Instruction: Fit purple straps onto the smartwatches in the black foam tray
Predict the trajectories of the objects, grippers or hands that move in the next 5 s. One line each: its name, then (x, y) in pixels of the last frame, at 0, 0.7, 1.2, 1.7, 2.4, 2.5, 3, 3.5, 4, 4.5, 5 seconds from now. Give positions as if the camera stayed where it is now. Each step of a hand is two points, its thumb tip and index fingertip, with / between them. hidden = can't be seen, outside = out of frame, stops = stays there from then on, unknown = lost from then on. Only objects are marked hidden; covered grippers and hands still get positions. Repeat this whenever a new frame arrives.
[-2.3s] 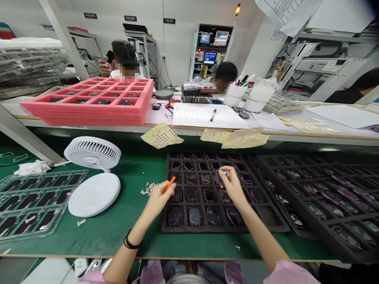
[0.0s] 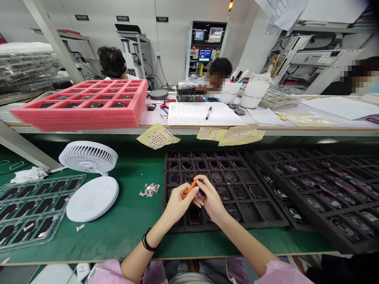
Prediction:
orange stick tool: (192, 186) (170, 175) (174, 176) stops
purple smartwatch case: (200, 189) (248, 173) (252, 173) (248, 176) stops
stack of purple smartwatch cases: hidden hidden (173, 194) (185, 191) (204, 189) (209, 192) (209, 191) (225, 192) (221, 192) (188, 201) (192, 197)
left hand: (200, 188)/(196, 196) (169, 177)/(170, 181) (173, 201)/(179, 193) (186, 198)/(186, 188) (205, 197)/(208, 186) (208, 198)/(212, 189) (210, 196)/(215, 188) (223, 196)/(229, 190) (219, 198)/(224, 186) (181, 205)/(181, 188) (151, 187)/(150, 189)
right hand: (196, 181)/(195, 181) (244, 170)/(243, 171) (251, 172)/(248, 168) (263, 205)/(269, 205) (241, 206)/(236, 194) (241, 205)/(237, 192) (238, 206)/(233, 193) (239, 206)/(233, 193) (223, 195)/(218, 184) (189, 194)/(184, 187) (196, 187)/(184, 183)

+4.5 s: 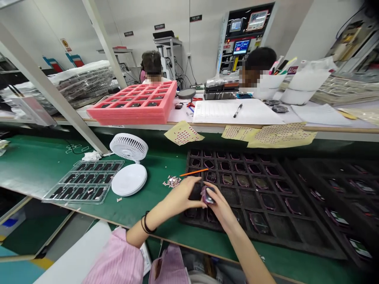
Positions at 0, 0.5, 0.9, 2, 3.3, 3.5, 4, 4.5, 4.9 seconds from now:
stack of purple smartwatch cases: (207, 196) (211, 193) (209, 191) (210, 197) (213, 194) (212, 195) (216, 194) (215, 194) (213, 193)
left hand: (200, 198)/(201, 182) (173, 178)/(172, 180) (192, 182)/(192, 178) (200, 192)/(208, 187) (207, 185)/(207, 184) (205, 185)/(205, 184) (204, 194)/(211, 186) (181, 183)/(185, 182) (178, 180)/(181, 180)
right hand: (208, 189)/(204, 182) (216, 184)/(204, 179) (214, 186)/(208, 176) (210, 197)/(218, 180) (218, 193)/(222, 177) (217, 194)/(222, 178) (220, 195)/(228, 180) (219, 191)/(224, 177) (218, 190)/(220, 177)

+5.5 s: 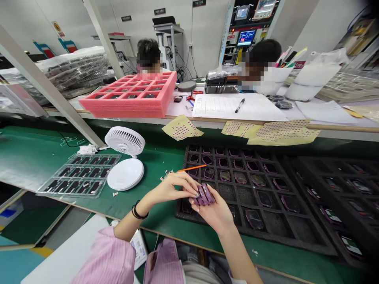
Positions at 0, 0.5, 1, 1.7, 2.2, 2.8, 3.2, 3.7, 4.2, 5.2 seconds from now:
stack of purple smartwatch cases: (203, 195) (200, 202) (192, 209) (196, 204) (198, 199) (197, 205) (198, 205) (199, 210) (222, 191) (222, 200)
left hand: (195, 197)/(196, 198) (196, 201)/(197, 203) (191, 210)/(183, 198) (169, 175)/(169, 175) (184, 178)/(186, 178) (201, 195)/(201, 194) (200, 197)/(203, 199) (203, 206)/(198, 196) (213, 195)/(228, 186) (224, 210)/(231, 191)
right hand: (204, 184)/(197, 183) (200, 190)/(192, 192) (193, 198)/(185, 200) (199, 193)/(191, 184) (200, 188)/(190, 187) (200, 192)/(188, 196) (200, 192)/(191, 196) (201, 196)/(189, 199) (217, 190)/(233, 171) (220, 201)/(217, 189)

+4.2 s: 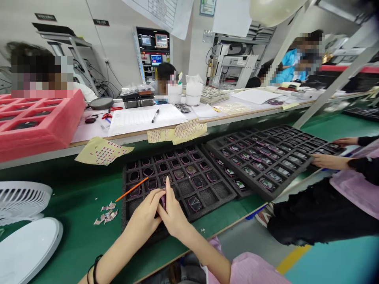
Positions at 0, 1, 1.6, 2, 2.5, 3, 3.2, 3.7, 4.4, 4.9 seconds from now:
stack of purple smartwatch cases: (163, 202) (163, 211) (174, 197) (174, 198) (174, 195) (176, 195) (176, 196) (175, 199) (176, 201) (176, 189)
left hand: (157, 211)/(167, 193) (168, 219)/(168, 197) (145, 204)/(148, 192) (141, 203)/(142, 194) (139, 201)/(140, 192) (142, 201)/(143, 193) (143, 202)/(145, 195) (141, 205)/(147, 196) (172, 214)/(174, 191) (175, 204)/(174, 185)
right hand: (157, 204)/(167, 177) (160, 214)/(158, 203) (168, 204)/(168, 192) (167, 207)/(168, 193) (168, 207)/(169, 192) (169, 208)/(169, 192) (170, 209)/(170, 193) (169, 209)/(169, 194) (170, 205)/(167, 196) (179, 181)/(175, 182)

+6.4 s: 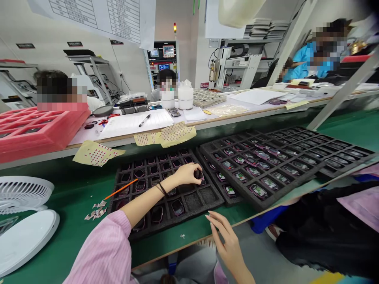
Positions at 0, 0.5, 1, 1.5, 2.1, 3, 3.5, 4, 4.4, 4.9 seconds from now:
stack of purple smartwatch cases: (198, 174) (202, 178) (182, 209) (166, 207) (160, 217) (132, 218) (133, 215) (130, 221) (123, 229) (121, 248)
left hand: (198, 184)/(200, 174) (200, 186)/(201, 179) (179, 217)/(180, 210) (164, 214)/(169, 203) (153, 221)/(163, 213) (100, 223)/(102, 214) (101, 219)/(106, 217) (105, 237)/(114, 237) (105, 248)/(114, 247) (110, 261)/(106, 251)
right hand: (213, 228)/(205, 216) (219, 232)/(211, 224) (211, 229)/(203, 222) (204, 233)/(196, 225) (178, 229)/(171, 222) (128, 211)/(131, 201) (133, 206)/(128, 202) (130, 208)/(117, 214) (122, 217)/(113, 227) (115, 242)/(115, 229)

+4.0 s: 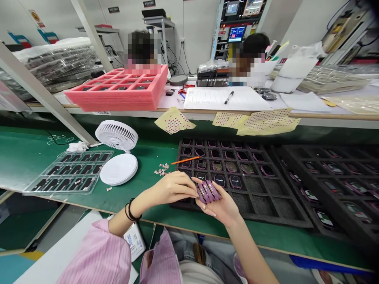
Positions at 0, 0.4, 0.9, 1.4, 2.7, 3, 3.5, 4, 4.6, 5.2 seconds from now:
stack of purple smartwatch cases: (207, 192) (205, 196) (200, 210) (202, 199) (202, 202) (200, 203) (193, 213) (195, 205) (201, 193) (206, 191)
left hand: (193, 197)/(197, 199) (193, 205)/(198, 208) (193, 216)/(188, 206) (173, 179)/(173, 177) (194, 206)/(194, 208) (195, 209)/(197, 209) (190, 215)/(184, 207) (164, 174)/(165, 175) (177, 176)/(178, 177) (200, 184)/(201, 181)
right hand: (209, 181)/(193, 179) (206, 186)/(194, 190) (197, 203)/(188, 191) (202, 188)/(192, 180) (201, 190)/(193, 200) (200, 192)/(192, 202) (190, 203)/(182, 204) (196, 195)/(186, 184) (203, 186)/(199, 172) (206, 186)/(210, 170)

